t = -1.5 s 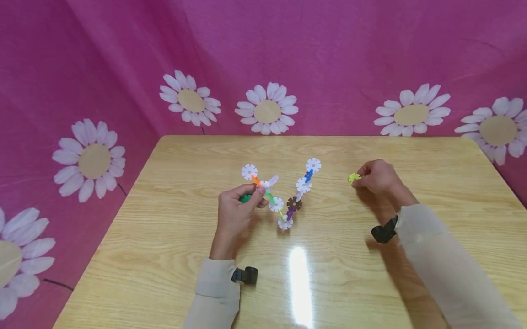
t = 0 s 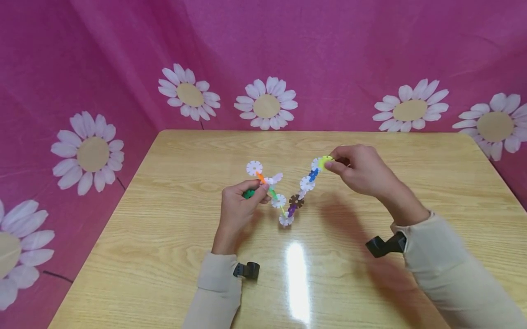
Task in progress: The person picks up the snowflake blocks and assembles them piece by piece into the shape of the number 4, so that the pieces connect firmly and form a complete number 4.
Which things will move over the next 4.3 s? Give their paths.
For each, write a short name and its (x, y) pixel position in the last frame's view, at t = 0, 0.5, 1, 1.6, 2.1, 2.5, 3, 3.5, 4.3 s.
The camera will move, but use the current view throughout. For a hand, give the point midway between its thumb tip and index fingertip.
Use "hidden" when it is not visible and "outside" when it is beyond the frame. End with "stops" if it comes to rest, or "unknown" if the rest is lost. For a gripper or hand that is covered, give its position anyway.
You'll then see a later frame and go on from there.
yellow-green snowflake block: (325, 163) (303, 170) (295, 172) (291, 174) (292, 177) (291, 178) (287, 174) (285, 169) (283, 160)
multicolored snowflake block assembly: (282, 196) (283, 196) (284, 197) (284, 198) (284, 200) (283, 201) (282, 198) (281, 193) (282, 184)
right hand: (328, 168) (308, 173) (299, 174) (296, 177) (298, 179) (300, 181) (292, 177) (293, 168) (302, 182)

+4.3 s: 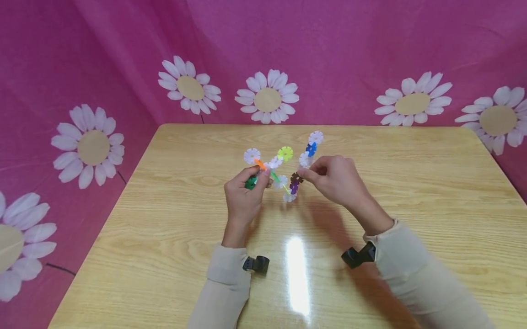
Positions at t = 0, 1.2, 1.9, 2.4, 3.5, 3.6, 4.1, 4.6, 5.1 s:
yellow-green snowflake block: (285, 154) (297, 156) (296, 158) (293, 168) (284, 162) (281, 160) (285, 157) (300, 163) (307, 169)
multicolored snowflake block assembly: (283, 177) (292, 179) (291, 180) (288, 187) (279, 184) (277, 182) (281, 180) (292, 182) (299, 187)
left hand: (271, 171) (279, 177) (276, 180) (288, 194) (278, 184) (276, 182) (275, 180) (281, 181) (286, 186)
right hand: (304, 175) (304, 173) (300, 174) (295, 181) (298, 179) (302, 178) (310, 177) (319, 184) (328, 188)

